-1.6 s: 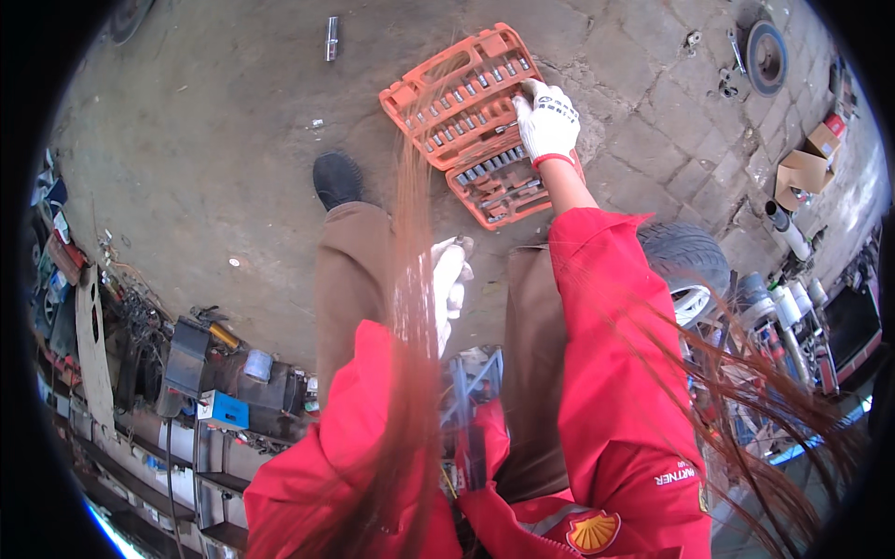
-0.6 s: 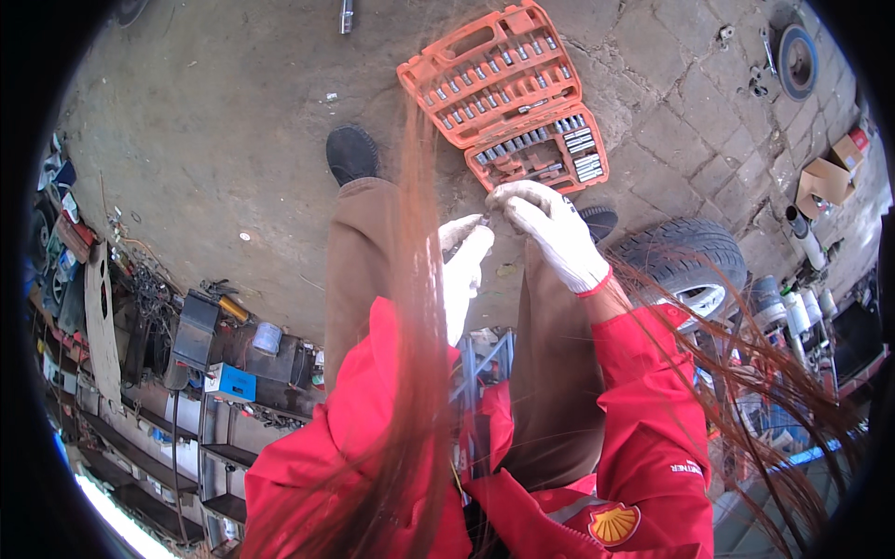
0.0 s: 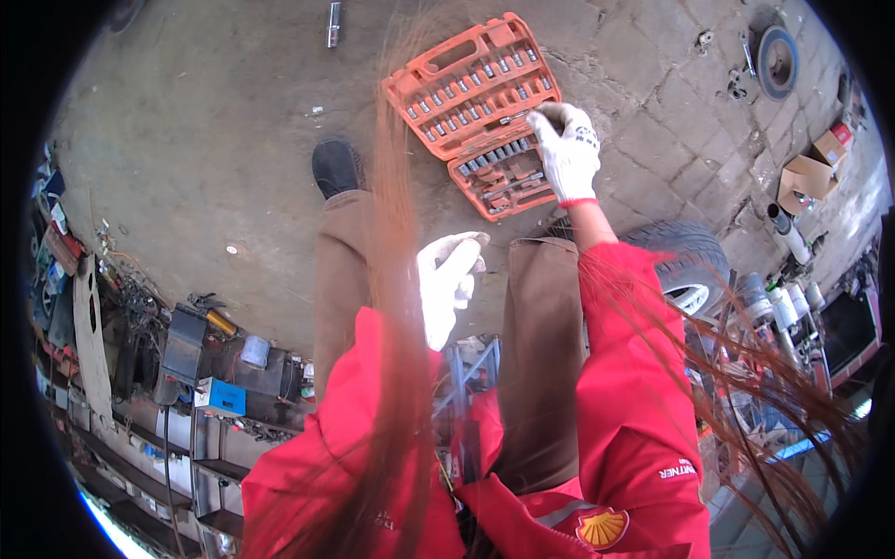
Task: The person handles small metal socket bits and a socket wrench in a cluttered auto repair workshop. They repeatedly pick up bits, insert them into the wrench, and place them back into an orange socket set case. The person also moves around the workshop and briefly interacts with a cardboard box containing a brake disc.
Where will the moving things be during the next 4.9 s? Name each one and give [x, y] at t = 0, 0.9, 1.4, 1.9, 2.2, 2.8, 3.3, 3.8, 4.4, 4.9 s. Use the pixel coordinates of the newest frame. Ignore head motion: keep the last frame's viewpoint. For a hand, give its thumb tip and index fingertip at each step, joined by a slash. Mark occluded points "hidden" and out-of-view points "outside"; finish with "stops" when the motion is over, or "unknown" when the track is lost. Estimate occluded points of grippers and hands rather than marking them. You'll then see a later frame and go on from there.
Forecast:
handful of metal socket bits: hidden [424, 249] [437, 252] [461, 264] [473, 267] hidden hidden hidden hidden hidden
chrome socket bit: hidden hidden hidden hidden hidden hidden hidden [451, 237] [441, 240] [426, 234]
left hand: [473, 248]/[478, 243] [368, 223]/[426, 203] [378, 229]/[441, 202] [412, 239]/[482, 220] [444, 244]/[499, 232] [472, 257]/[483, 243] [461, 249]/[472, 235] [431, 228]/[441, 222] [418, 228]/[428, 222] [396, 224]/[411, 213]
right hand: [532, 121]/[538, 116] [538, 90]/[570, 77] [554, 187]/[575, 171] [476, 283]/[498, 260] [489, 276]/[506, 259] [490, 266]/[491, 273] [478, 259]/[480, 250] [494, 215]/[493, 202] [442, 87]/[455, 78] [453, 104]/[459, 97]

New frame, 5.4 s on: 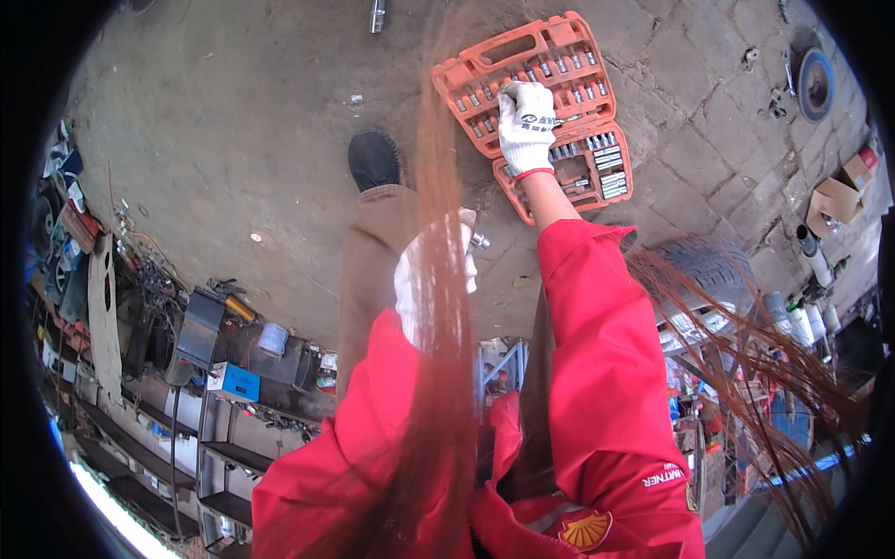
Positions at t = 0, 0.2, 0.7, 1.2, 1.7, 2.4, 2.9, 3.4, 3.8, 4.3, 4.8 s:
handful of metal socket bits: hidden hidden hidden hidden hidden hidden hidden [462, 273] [467, 269] [488, 257] [512, 272]
chrome socket bit: hidden hidden hidden hidden hidden hidden hidden hidden [546, 62] [614, 250] [583, 301]
left hand: [451, 229]/[464, 218] [446, 225]/[460, 215] [447, 226]/[457, 215] [436, 222]/[450, 210] [447, 215]/[459, 206] [447, 216]/[460, 206] [460, 222]/[472, 210] [456, 224]/[474, 213] [460, 225]/[478, 213] [475, 230]/[504, 206] [443, 233]/[535, 209]
right hand: [504, 93]/[506, 87] [513, 92]/[511, 90] [480, 244]/[476, 225] [506, 101]/[519, 98] [501, 89]/[526, 96] [504, 91]/[530, 100] [506, 87]/[527, 96] [522, 68]/[536, 63] [552, 61]/[556, 59] [639, 230]/[625, 227] [615, 287]/[594, 284]

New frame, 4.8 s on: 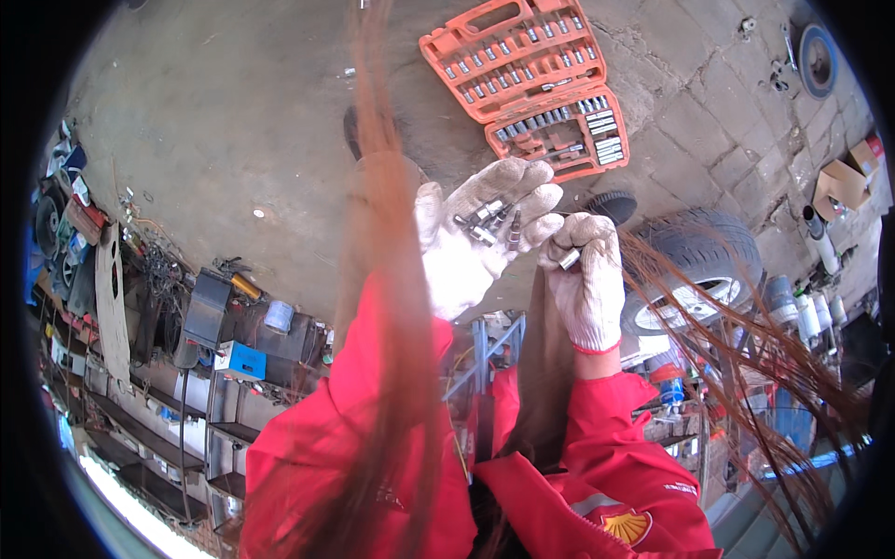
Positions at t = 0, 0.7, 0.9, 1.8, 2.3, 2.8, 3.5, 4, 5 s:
handful of metal socket bits: [489, 224] [510, 222] [507, 218] [513, 208] [528, 197] [529, 222] hidden hidden hidden
chrome socket bit: [569, 259] [581, 256] [584, 255] [576, 245] [572, 240] [561, 252] hidden hidden hidden
left hand: [418, 185]/[513, 161] [421, 182]/[530, 161] [416, 179]/[523, 156] [469, 176]/[530, 164] [507, 189]/[535, 163] [511, 190]/[526, 169] [539, 216]/[545, 214] [544, 231]/[543, 223] [539, 219]/[550, 223]
right hand: [601, 243]/[581, 241] [591, 241]/[581, 222] [554, 250]/[557, 232] [535, 233]/[544, 223] [535, 230]/[542, 221] [523, 246]/[531, 244] [528, 247]/[535, 247] [538, 254]/[548, 252] [551, 241]/[546, 253]

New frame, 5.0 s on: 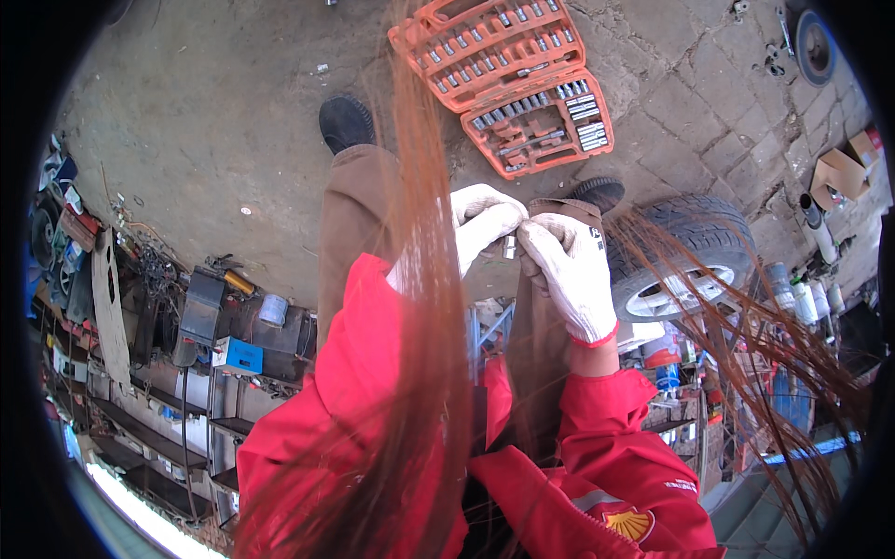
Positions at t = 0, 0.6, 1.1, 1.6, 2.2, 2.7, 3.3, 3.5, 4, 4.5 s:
chrome socket bit with dark tip: [509, 246] [493, 237] [491, 236] [489, 235] [488, 233] [492, 259] [483, 271] [482, 272] [536, 280] [536, 284]
left hand: [509, 213]/[522, 216] [497, 203]/[502, 217] [496, 199]/[512, 216] [496, 196]/[507, 215] [496, 194]/[506, 210] [485, 193]/[494, 221] [478, 203]/[471, 236] [474, 203]/[472, 240] [555, 318]/[550, 258] [554, 327]/[556, 265]
right hand: [524, 234]/[520, 246] [509, 225]/[518, 225] [498, 250]/[502, 247] [503, 238]/[502, 246] [496, 238]/[494, 244] [476, 264]/[475, 243] [478, 283]/[469, 262] [496, 282]/[475, 258] [537, 296]/[523, 270] [532, 291]/[538, 261]

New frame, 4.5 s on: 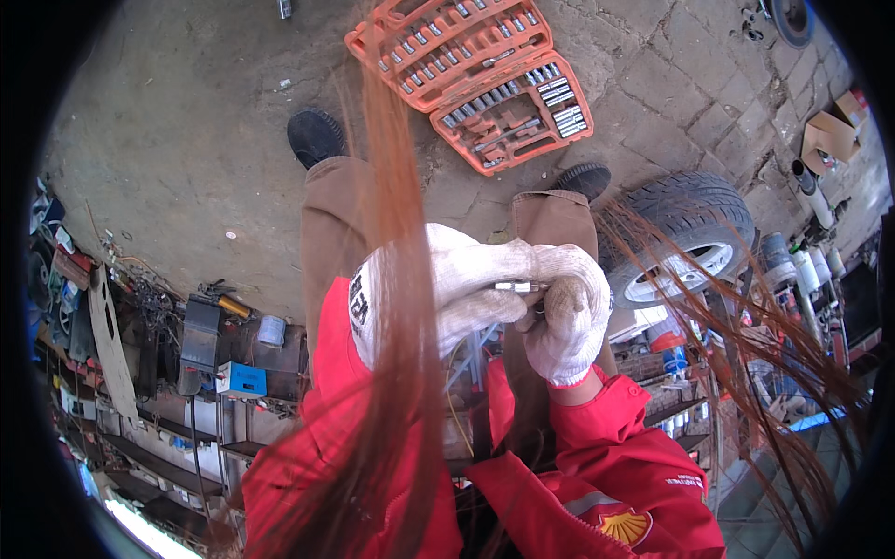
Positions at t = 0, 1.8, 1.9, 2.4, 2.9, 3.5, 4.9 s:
chrome socket bit with dark tip: [516, 286] [520, 251] [521, 252] [521, 250] [520, 240] [505, 200] hidden
left hand: [537, 334]/[534, 265] [525, 272]/[515, 225] [526, 273]/[517, 225] [527, 274]/[516, 222] [524, 264]/[515, 217] [482, 223]/[493, 181] [383, 186]/[409, 143]
right hand: [516, 292]/[518, 260] [557, 229]/[532, 244] [561, 227]/[533, 240] [563, 227]/[535, 245] [562, 217]/[534, 227] [517, 210]/[514, 216] [492, 38]/[524, 45]

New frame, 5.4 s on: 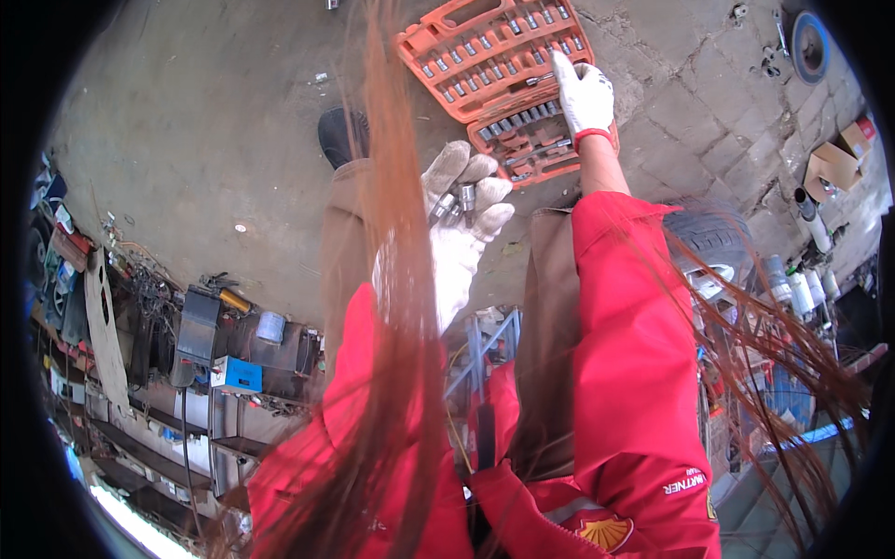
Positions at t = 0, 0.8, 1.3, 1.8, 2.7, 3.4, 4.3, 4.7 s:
handful of metal socket bits: [456, 204] [505, 223] [525, 227] [531, 227] [526, 223] [524, 219] [529, 224] [540, 232]
left hand: [418, 181]/[464, 144] [406, 192]/[518, 166] [428, 196]/[531, 170] [435, 194]/[537, 172] [425, 191]/[521, 161] [531, 231]/[535, 169] [548, 236]/[543, 185] [555, 249]/[551, 191]
right hand: [554, 55]/[563, 77] [546, 269]/[554, 234] [526, 276]/[552, 216] [536, 258]/[583, 204] [520, 261]/[564, 198] [573, 243]/[585, 208] [554, 223]/[542, 234] [568, 219]/[558, 225]

